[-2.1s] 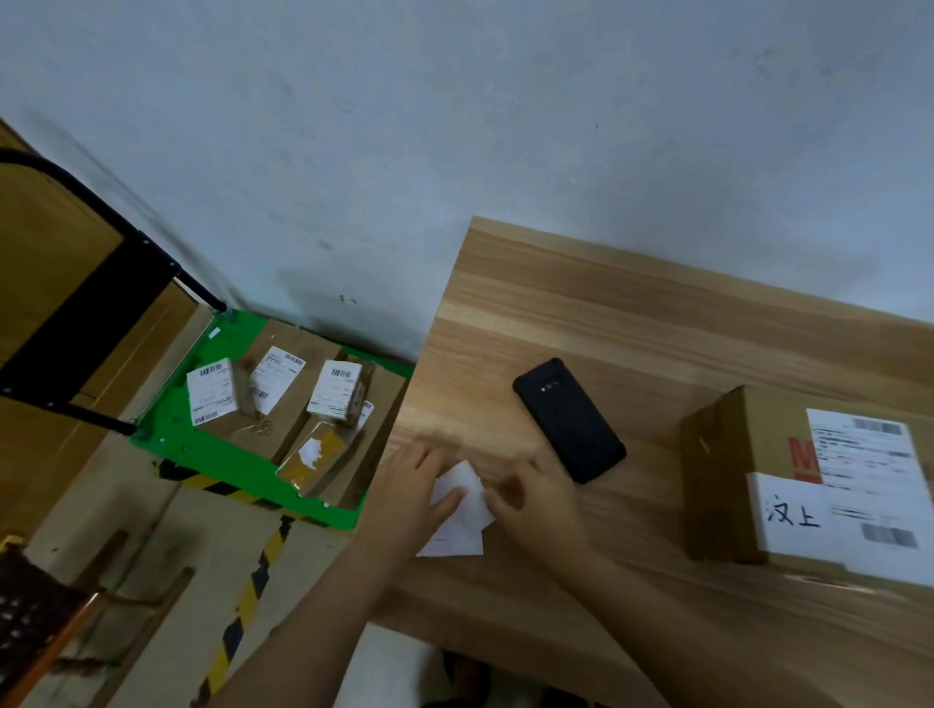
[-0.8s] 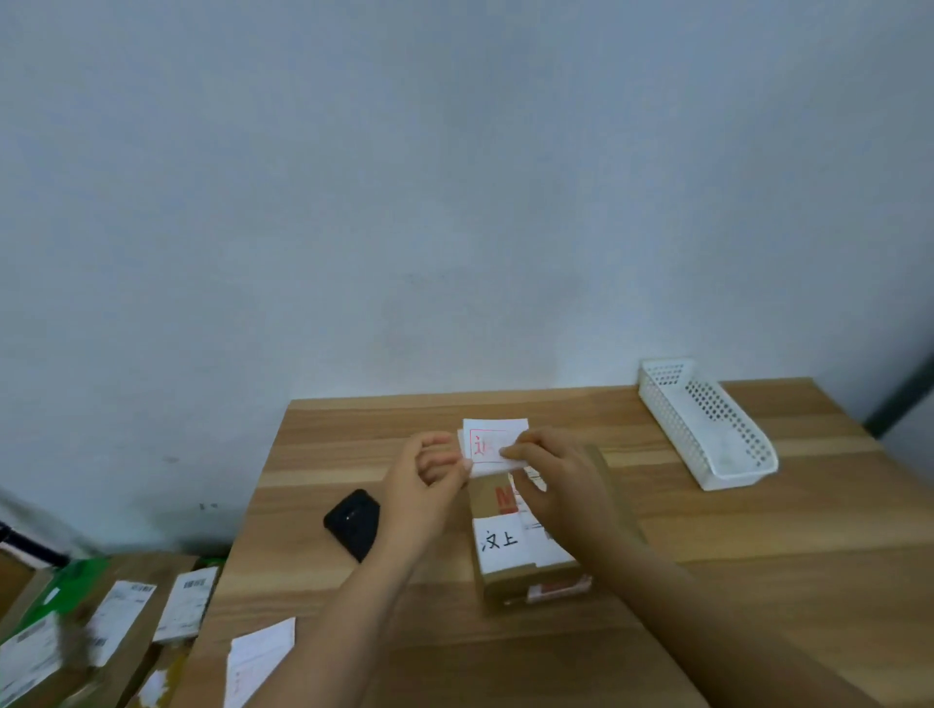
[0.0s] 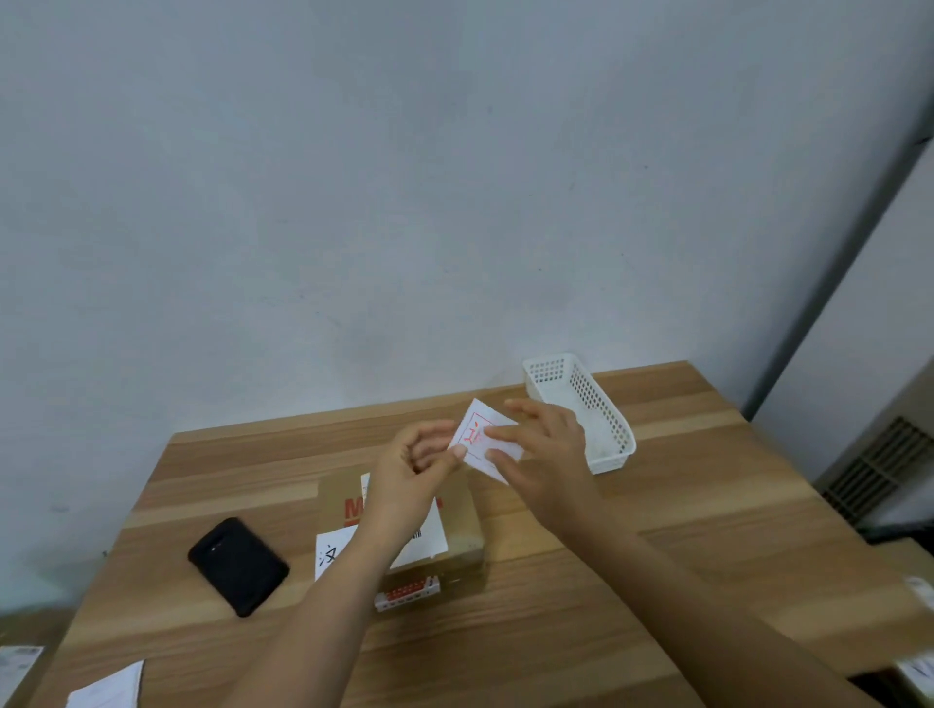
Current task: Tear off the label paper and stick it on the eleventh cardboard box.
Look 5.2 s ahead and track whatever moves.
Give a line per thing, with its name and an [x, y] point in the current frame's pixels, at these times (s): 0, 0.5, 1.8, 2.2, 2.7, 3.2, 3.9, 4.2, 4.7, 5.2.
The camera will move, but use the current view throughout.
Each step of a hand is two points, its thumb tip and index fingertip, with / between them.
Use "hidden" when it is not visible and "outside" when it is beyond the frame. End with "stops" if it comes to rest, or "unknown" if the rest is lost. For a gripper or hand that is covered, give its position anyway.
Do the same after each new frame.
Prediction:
white label with red print: [486, 439] [523, 431] [615, 413] [655, 376] [648, 376] [617, 380] [596, 388] [565, 394] [441, 464] [393, 498]
left hand: [461, 450]/[456, 426] [509, 442]/[508, 423] [595, 405]/[594, 396] [573, 393]/[575, 387] [571, 409]/[571, 409] [600, 376]/[605, 383] [570, 394]/[571, 395] [536, 400]/[540, 399] [411, 462]/[416, 464] [374, 503]/[368, 501]
right hand: [490, 450]/[488, 430] [518, 459]/[525, 426] [623, 406]/[620, 412] [667, 378]/[666, 386] [656, 379]/[655, 384] [626, 391]/[622, 396] [611, 390]/[613, 392] [580, 394]/[586, 398] [465, 462]/[470, 472] [428, 495]/[434, 503]

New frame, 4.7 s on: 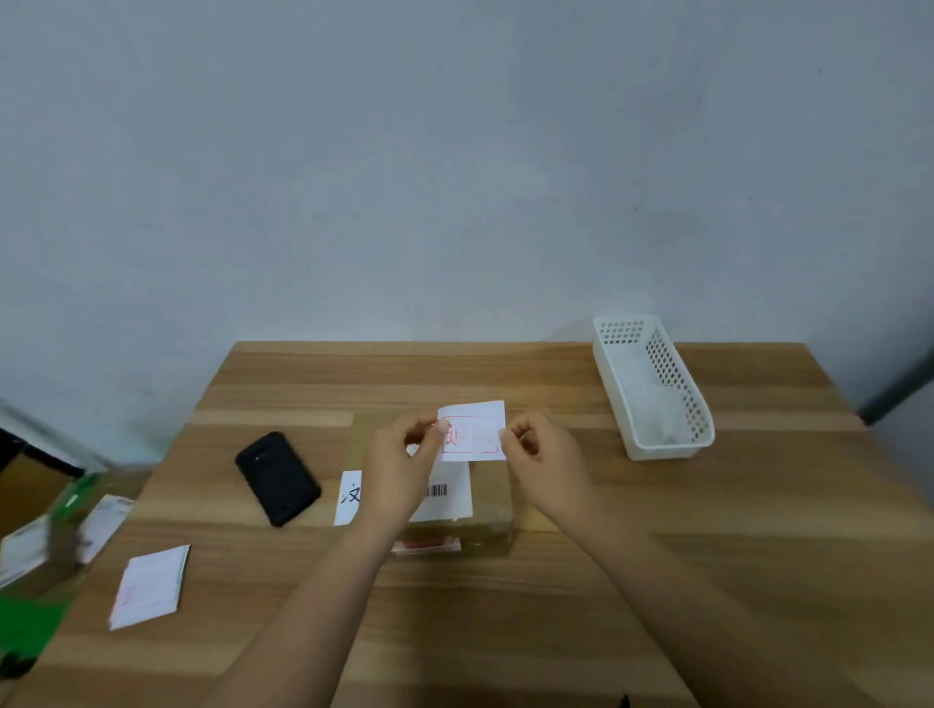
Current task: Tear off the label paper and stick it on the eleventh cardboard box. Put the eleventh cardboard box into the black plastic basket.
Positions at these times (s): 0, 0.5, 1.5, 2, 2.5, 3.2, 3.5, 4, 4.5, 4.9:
white label with red print: [473, 431] [415, 458] [361, 427] [357, 426] [358, 427] [358, 430] [361, 431] [472, 409] outside hidden
cardboard box with shipping labels and red lettering: [429, 482] [429, 482] [429, 482] [429, 482] [429, 482] [419, 475] [430, 476] [543, 460] outside hidden
left hand: [442, 421]/[447, 423] [397, 456]/[391, 453] [342, 430]/[342, 426] [338, 426]/[330, 408] [362, 446]/[353, 411] [370, 498]/[342, 437] [392, 548]/[367, 467] [508, 562]/[468, 456] outside unknown
right hand: [502, 432]/[505, 443] [455, 460]/[461, 469] [389, 422]/[398, 436] [391, 426]/[395, 413] [371, 436]/[383, 414] [451, 484]/[470, 437] [438, 548]/[521, 471] [555, 565]/[642, 488] outside unknown

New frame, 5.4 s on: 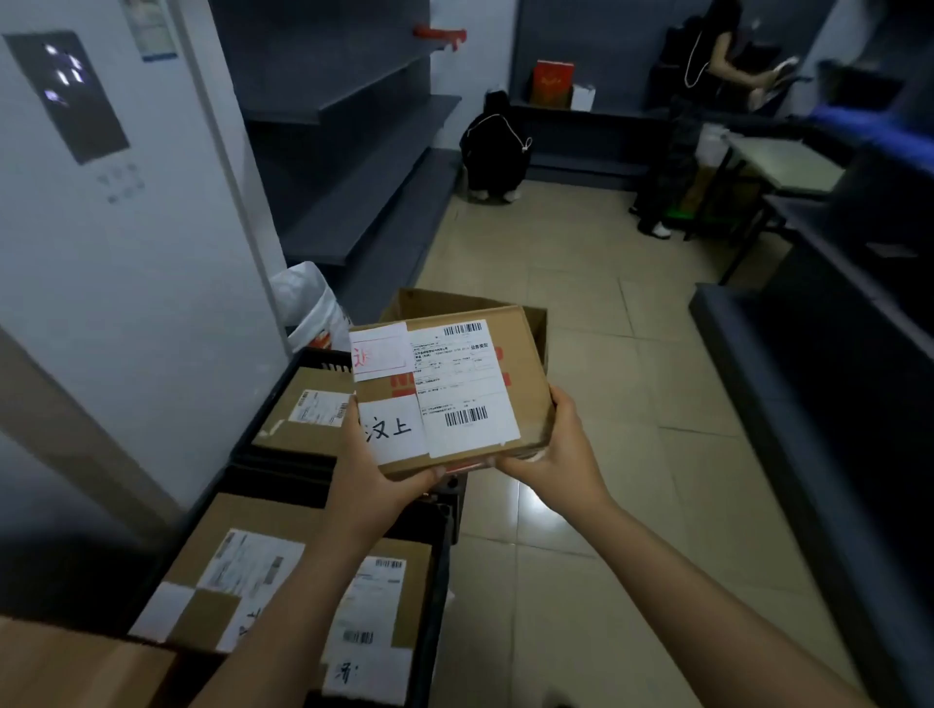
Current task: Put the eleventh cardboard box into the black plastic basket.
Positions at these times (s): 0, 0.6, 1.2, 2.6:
white label with red print: [381, 350] [423, 286] [370, 331] [384, 444]
cardboard box with shipping labels and red lettering: [450, 390] [452, 313] [401, 343] [413, 437]
left hand: [448, 473]/[383, 391] [489, 350]/[421, 320] [418, 348]/[378, 349] [430, 443]/[404, 454]
right hand: [486, 457]/[535, 381] [500, 336]/[502, 283] [446, 344]/[426, 310] [443, 420]/[413, 404]

